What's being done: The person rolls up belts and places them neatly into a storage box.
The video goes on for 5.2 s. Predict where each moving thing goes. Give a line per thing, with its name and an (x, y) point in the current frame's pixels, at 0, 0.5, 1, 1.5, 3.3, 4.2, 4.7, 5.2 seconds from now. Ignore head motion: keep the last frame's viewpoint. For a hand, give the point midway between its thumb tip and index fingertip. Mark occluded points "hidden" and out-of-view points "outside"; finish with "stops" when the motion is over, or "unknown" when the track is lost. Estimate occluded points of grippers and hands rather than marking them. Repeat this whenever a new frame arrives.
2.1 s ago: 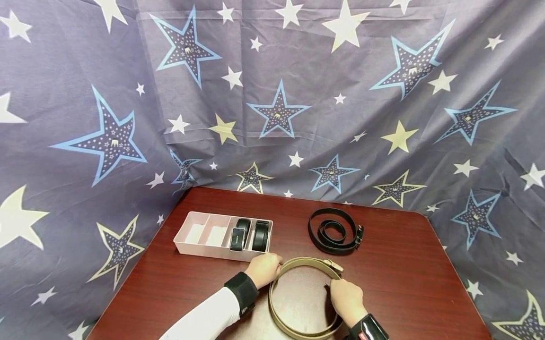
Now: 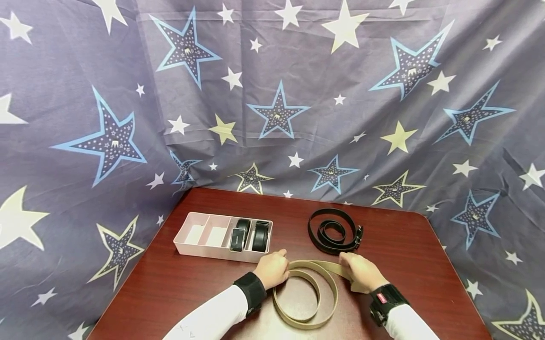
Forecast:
left hand: (275, 271) (271, 269) (272, 269) (273, 272) (277, 317) (266, 279) (268, 279) (276, 285)
right hand: (334, 269) (332, 305) (308, 329) (294, 313) (292, 297) (305, 305) (292, 288) (289, 285)

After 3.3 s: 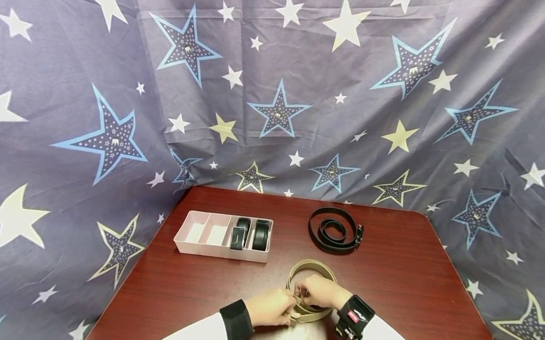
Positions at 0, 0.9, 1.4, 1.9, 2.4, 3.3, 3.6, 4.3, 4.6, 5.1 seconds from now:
tan canvas belt: (310, 291) (310, 289) (311, 288) (311, 284) (306, 284) (300, 297) (300, 297) (301, 298) (304, 300) (302, 292)
left hand: (277, 316) (266, 278) (268, 278) (276, 284) (273, 271) (287, 269) (283, 275) (285, 277) (286, 296) (276, 296)
right hand: (292, 296) (305, 304) (292, 287) (289, 284) (290, 297) (290, 303) (290, 305) (291, 269) (290, 268) (301, 264)

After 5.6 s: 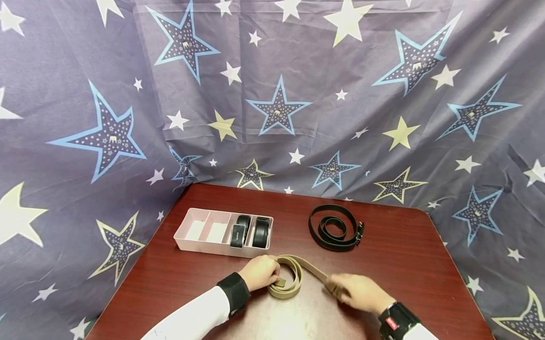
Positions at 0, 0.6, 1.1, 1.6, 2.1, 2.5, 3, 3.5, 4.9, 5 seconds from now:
tan canvas belt: (290, 277) (304, 275) (302, 277) (303, 277) (299, 279) (298, 279) (297, 283) (293, 279) (301, 281) (300, 280)
left hand: (266, 278) (287, 285) (289, 290) (288, 285) (287, 267) (286, 259) (288, 264) (273, 264) (281, 273) (281, 274)
right hand: (321, 287) (293, 294) (298, 291) (301, 292) (301, 291) (306, 272) (304, 265) (337, 263) (291, 289) (289, 289)

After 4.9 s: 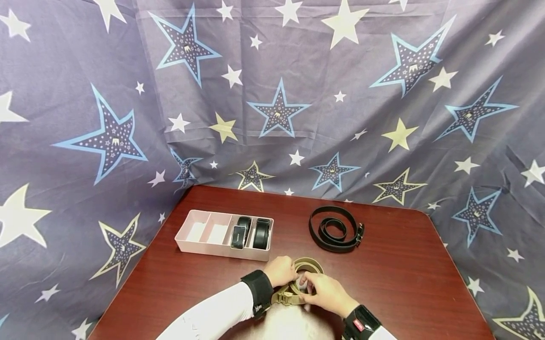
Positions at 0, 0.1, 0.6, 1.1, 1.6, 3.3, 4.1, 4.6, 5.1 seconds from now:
tan canvas belt: (301, 281) (301, 281) (301, 283) (301, 284) (299, 292) (303, 306) (297, 296) (293, 282) (303, 289)
left hand: (282, 274) (282, 275) (283, 275) (276, 299) (266, 277) (283, 299) (277, 295) (271, 277) (285, 283)
right hand: (291, 289) (290, 290) (287, 281) (293, 283) (297, 299) unknown

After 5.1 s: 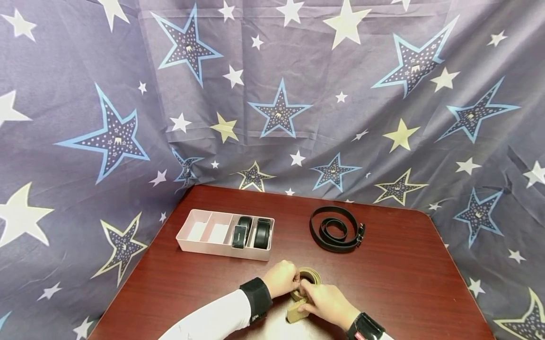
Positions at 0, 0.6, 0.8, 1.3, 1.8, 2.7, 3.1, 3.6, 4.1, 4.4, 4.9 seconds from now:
tan canvas belt: (304, 289) (304, 288) (305, 288) (305, 289) (319, 278) (298, 302) (297, 303) (300, 303) (300, 302) (290, 300) (288, 283)
left hand: (286, 283) (286, 295) (286, 295) (291, 296) (274, 296) (286, 283) (283, 296) (283, 299) (284, 303) (272, 299) (267, 278)
right hand: (290, 300) (292, 293) (293, 286) (293, 285) (313, 275) (288, 300) (288, 302) (290, 278) (291, 274) (316, 262) (314, 312)

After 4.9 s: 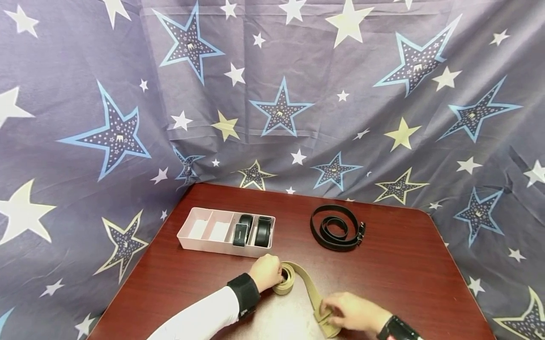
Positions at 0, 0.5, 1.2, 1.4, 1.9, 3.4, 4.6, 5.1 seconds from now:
tan canvas belt: (289, 281) (304, 287) (304, 289) (304, 289) (320, 277) (297, 302) (290, 291) (292, 276)
left hand: (268, 276) (285, 287) (286, 297) (288, 297) (273, 300) (288, 294) (275, 284) (275, 270)
right hand: (314, 310) (285, 305) (294, 286) (294, 287) (316, 271) (290, 289) (329, 264) (306, 309)

